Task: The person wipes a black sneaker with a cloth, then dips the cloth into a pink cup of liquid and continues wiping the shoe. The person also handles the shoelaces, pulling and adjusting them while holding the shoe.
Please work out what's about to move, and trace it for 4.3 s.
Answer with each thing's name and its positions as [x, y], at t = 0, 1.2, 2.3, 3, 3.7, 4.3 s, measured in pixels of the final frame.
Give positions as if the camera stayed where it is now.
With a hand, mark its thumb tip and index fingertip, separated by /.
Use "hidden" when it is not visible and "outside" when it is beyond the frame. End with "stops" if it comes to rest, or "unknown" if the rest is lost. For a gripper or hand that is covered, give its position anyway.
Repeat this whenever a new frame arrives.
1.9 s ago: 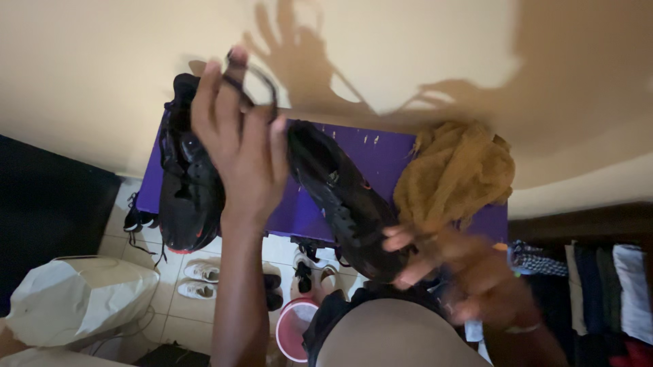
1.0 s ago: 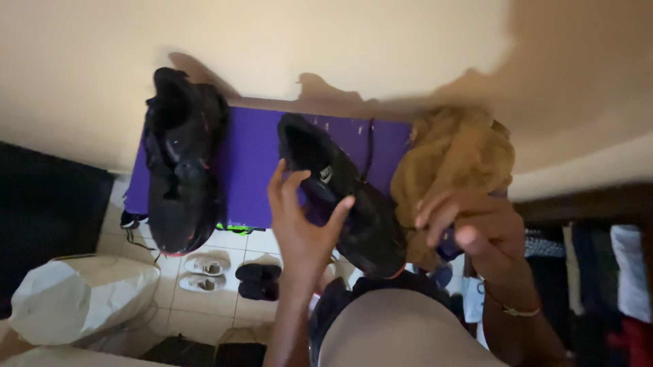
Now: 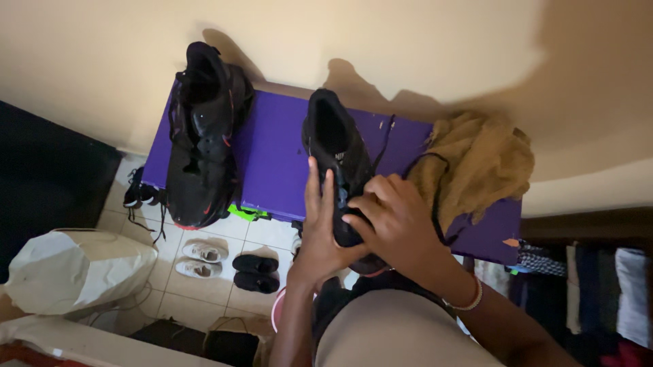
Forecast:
black shoelace: [362, 194] [356, 192] [360, 189] [366, 206] [385, 193] [388, 195]
right hand: [348, 222]/[354, 206] [347, 224]/[356, 218] [340, 218]/[350, 209] [357, 217]/[364, 200] [391, 197]/[398, 190] [392, 204]/[399, 200]

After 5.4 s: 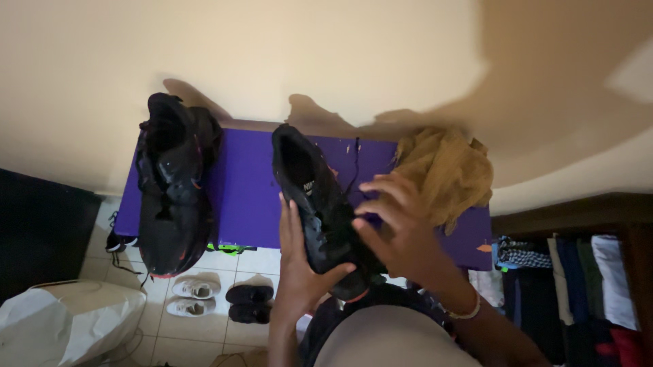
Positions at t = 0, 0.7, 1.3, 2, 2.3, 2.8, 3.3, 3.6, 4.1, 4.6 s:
black Nike sneaker: [322, 212] [319, 212] [322, 210] [314, 208] [316, 209] [309, 212] [266, 234] [262, 242] stops
black shoelace: [357, 219] [337, 227] [342, 227] [325, 232] [339, 243] [337, 262] [294, 328] [313, 363] [280, 273] [277, 276]
left hand: [354, 270]/[290, 201] [353, 270]/[287, 200] [354, 268]/[289, 196] [348, 268]/[286, 197] [348, 266]/[286, 194] [343, 270]/[277, 201] [274, 280]/[268, 266] [266, 276]/[257, 264] [284, 277]/[273, 272] [292, 283]/[275, 285]
right hand: [355, 225]/[364, 214] [341, 236]/[352, 236] [339, 243]/[355, 238] [323, 244]/[333, 239] [345, 255]/[352, 249] [391, 303]/[388, 294] outside outside/[316, 362] [296, 296]/[289, 253] [297, 292]/[291, 252]

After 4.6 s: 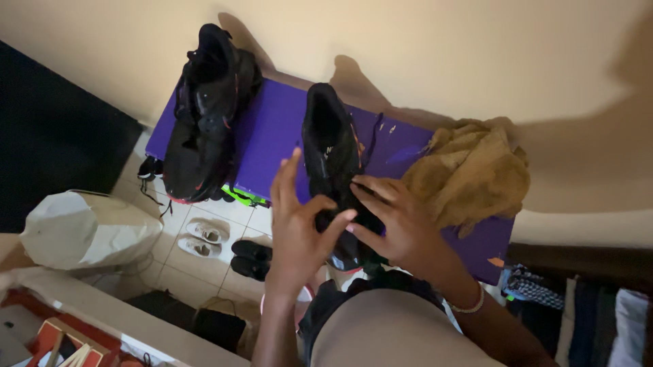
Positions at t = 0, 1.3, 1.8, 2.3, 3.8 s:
black shoelace: [337, 207] [347, 204] [353, 209] [353, 208] [302, 188]
left hand: [350, 217]/[332, 215] [363, 213]/[341, 209] [359, 216]/[349, 198] [355, 206]/[355, 198] [308, 187]/[302, 195]
right hand: [351, 227]/[355, 189] [356, 229]/[356, 187] [359, 227]/[357, 192] [352, 227]/[360, 175] [351, 222]/[359, 192]

